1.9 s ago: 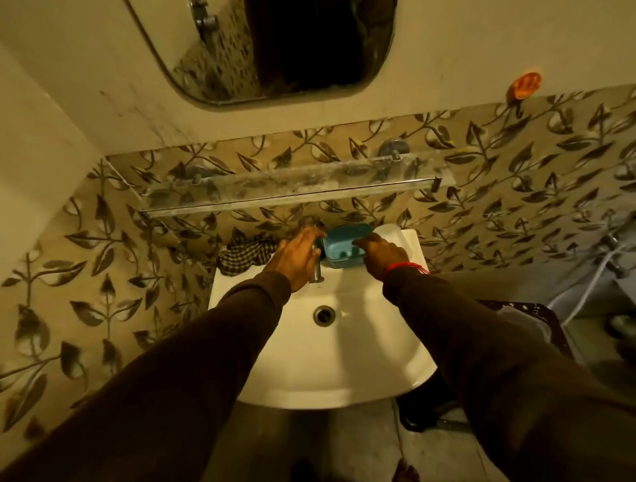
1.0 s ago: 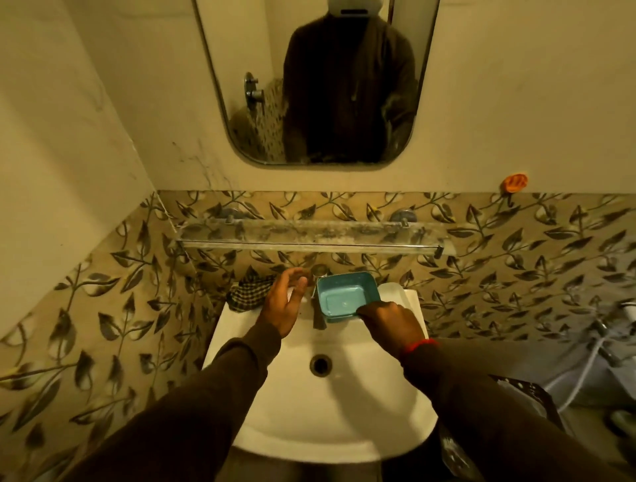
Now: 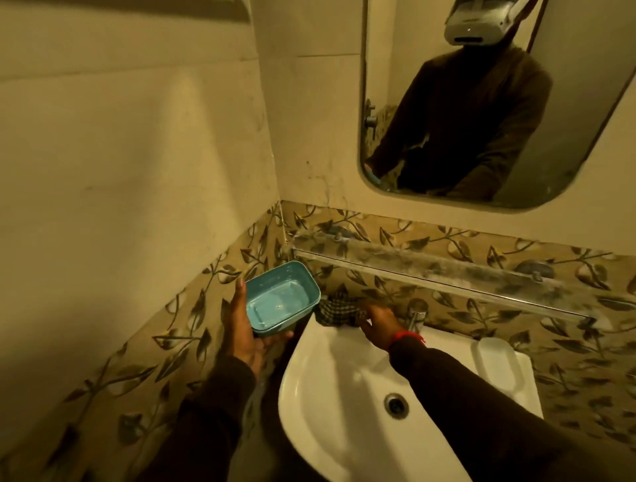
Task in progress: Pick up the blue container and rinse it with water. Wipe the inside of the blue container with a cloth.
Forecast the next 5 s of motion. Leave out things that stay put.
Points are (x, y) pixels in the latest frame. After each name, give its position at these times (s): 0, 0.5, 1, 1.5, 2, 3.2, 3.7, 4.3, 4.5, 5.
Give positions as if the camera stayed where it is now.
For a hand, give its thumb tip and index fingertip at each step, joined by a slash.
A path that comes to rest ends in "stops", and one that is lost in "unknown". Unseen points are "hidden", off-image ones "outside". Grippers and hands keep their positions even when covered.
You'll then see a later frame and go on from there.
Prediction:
blue plastic container: (281, 297) (275, 286) (267, 285) (304, 275) (467, 300) (495, 311) (509, 312) (507, 310) (521, 300) (493, 294)
checkered cloth: (339, 310) (331, 309) (329, 304) (375, 294) (434, 295) (503, 295) (512, 293) (488, 296) (472, 308) (477, 293)
left hand: (243, 281)/(271, 286) (236, 266)/(267, 277) (229, 264)/(263, 275) (267, 254)/(287, 263) (416, 264)/(450, 293) (470, 268)/(474, 279) (474, 268)/(483, 276) (468, 271)/(480, 277) (462, 260)/(476, 266) (465, 254)/(467, 258)
right hand: (362, 318)/(358, 306) (338, 313)/(342, 292) (333, 314)/(340, 293) (382, 288)/(399, 265) (430, 300)/(435, 277) (518, 280)/(528, 267) (531, 276)/(540, 262) (501, 291)/(512, 266) (476, 299)/(468, 286) (487, 308)/(491, 270)

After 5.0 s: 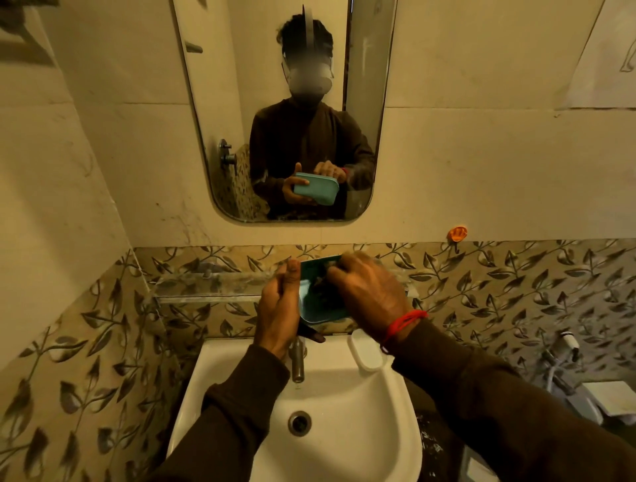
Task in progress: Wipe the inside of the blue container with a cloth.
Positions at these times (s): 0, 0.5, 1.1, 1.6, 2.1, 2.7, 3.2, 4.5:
blue plastic container: (328, 290) (341, 290) (326, 292) (324, 302) (331, 304) (325, 297) (324, 297) (309, 298)
checkered cloth: (326, 293) (320, 309) (313, 294) (308, 309) (325, 317) (324, 299) (309, 318) (303, 319)
left hand: (297, 263)/(309, 266) (297, 257)/(315, 267) (286, 263)/(303, 263) (305, 275)/(335, 295) (317, 290)/(346, 304) (306, 281)/(332, 284) (296, 278)/(316, 271) (293, 279)/(323, 279)
right hand: (330, 303)/(326, 272) (318, 310)/(304, 287) (318, 283)/(319, 272) (316, 305)/(310, 302) (321, 305)/(304, 294) (331, 305)/(325, 272) (311, 321)/(300, 311) (313, 306)/(293, 295)

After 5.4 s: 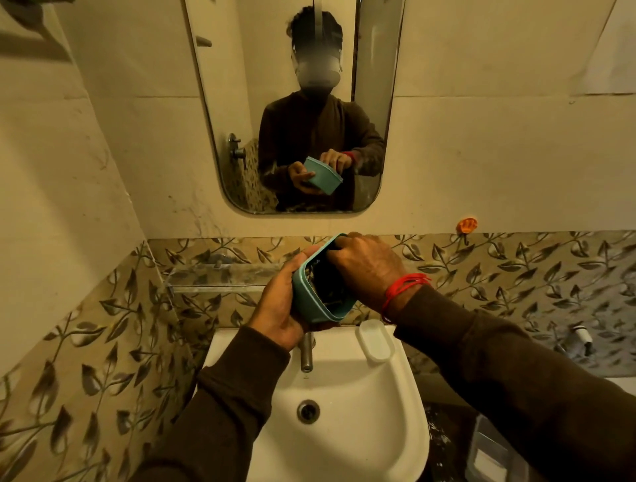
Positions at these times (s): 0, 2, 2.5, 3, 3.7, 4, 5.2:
blue plastic container: (328, 282) (331, 287) (328, 286) (331, 292) (317, 283) (323, 286) (322, 295)
checkered cloth: (329, 283) (328, 286) (327, 293) (325, 300) (312, 293) (315, 298) (307, 316)
left hand: (312, 253)/(332, 255) (305, 267)/(334, 272) (306, 259)/(325, 254) (304, 261)/(322, 254) (295, 263)/(318, 256) (299, 267)/(322, 262) (299, 278)/(329, 277)

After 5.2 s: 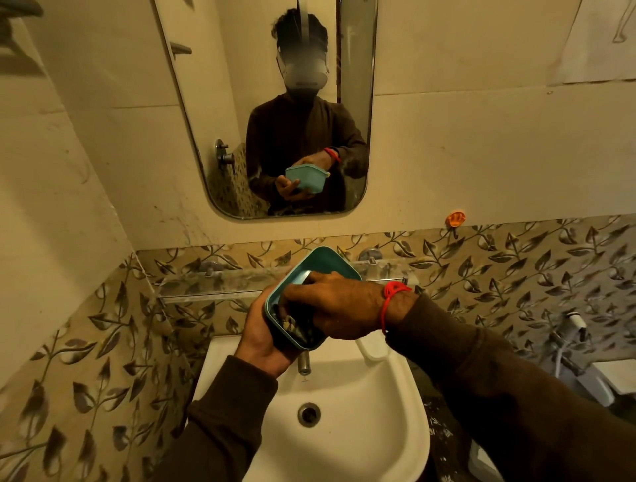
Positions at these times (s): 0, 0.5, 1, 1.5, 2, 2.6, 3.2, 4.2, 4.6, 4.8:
blue plastic container: (311, 297) (306, 292) (312, 296) (308, 287) (309, 301) (309, 281) (310, 295) (294, 306) (305, 309) (300, 310)
checkered cloth: (296, 320) (308, 296) (309, 304) (297, 315) (316, 319) (304, 316) (308, 325) (313, 323) (317, 335) (319, 343)
left hand: (286, 281)/(317, 279) (285, 272)/(317, 276) (281, 272)/(301, 263) (273, 264)/(292, 256) (283, 275)/(314, 288) (269, 253)/(314, 266) (284, 267)/(310, 269) (250, 278)/(303, 272) (262, 278)/(310, 276) (256, 282)/(305, 284)
right hand: (310, 316)/(281, 302) (317, 282)/(302, 263) (325, 300)/(306, 271) (308, 337)/(282, 301) (339, 331)/(319, 305) (292, 348)/(288, 316) (282, 307)/(282, 300) (292, 299)/(291, 300) (286, 306)/(282, 296) (291, 321)/(264, 304)

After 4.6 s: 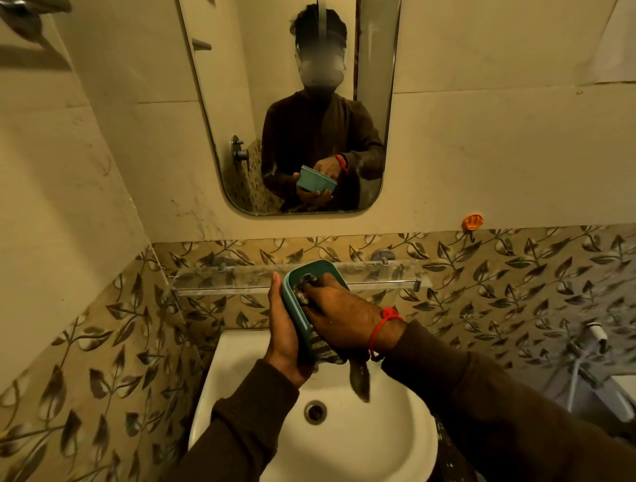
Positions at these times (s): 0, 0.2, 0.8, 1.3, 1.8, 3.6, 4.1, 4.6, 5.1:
blue plastic container: (316, 308) (311, 309) (329, 312) (313, 296) (309, 292) hidden hidden (282, 271) (257, 269)
checkered cloth: (328, 335) (330, 343) (334, 320) (323, 321) (331, 341) (327, 303) (319, 305) (312, 307) (349, 301)
left hand: (275, 275)/(323, 276) (268, 279)/(317, 283) (291, 265)/(332, 275) (272, 250)/(320, 263) (269, 246)/(316, 257) unknown
right hand: (298, 304)/(294, 294) (303, 319)/(276, 301) (312, 297)/(305, 277) (334, 331)/(318, 302) (320, 317)/(302, 323) (315, 258)/(297, 250) unknown

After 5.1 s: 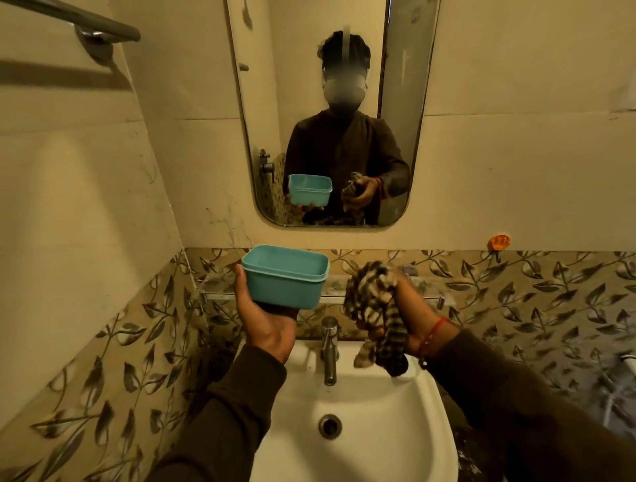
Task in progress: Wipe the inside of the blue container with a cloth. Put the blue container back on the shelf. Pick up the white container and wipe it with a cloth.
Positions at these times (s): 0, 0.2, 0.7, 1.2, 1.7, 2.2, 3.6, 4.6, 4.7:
blue plastic container: (285, 277) (297, 279) (281, 271) (273, 272) stops
checkered cloth: (377, 313) (355, 333) (326, 294) (309, 292) (324, 285) (410, 320) (428, 346) (321, 309) (320, 314)
small white container: hidden hidden hidden hidden hidden hidden (398, 340) (316, 324) (311, 326)
left hand: (242, 268)/(268, 257) (252, 280)/(279, 265) (244, 284)/(253, 269) (245, 275)/(248, 270) (237, 271)/(225, 260) (349, 320)/(355, 331) (383, 350)/(382, 344) (307, 294)/(336, 291) (304, 295)/(334, 293)
right hand: (374, 259)/(350, 291) (337, 271)/(322, 278) (308, 257)/(313, 264) (295, 268)/(298, 271) (324, 251)/(320, 257) (422, 272)/(403, 276) (411, 319)/(420, 322) (323, 293)/(314, 270) (318, 297)/(306, 278)

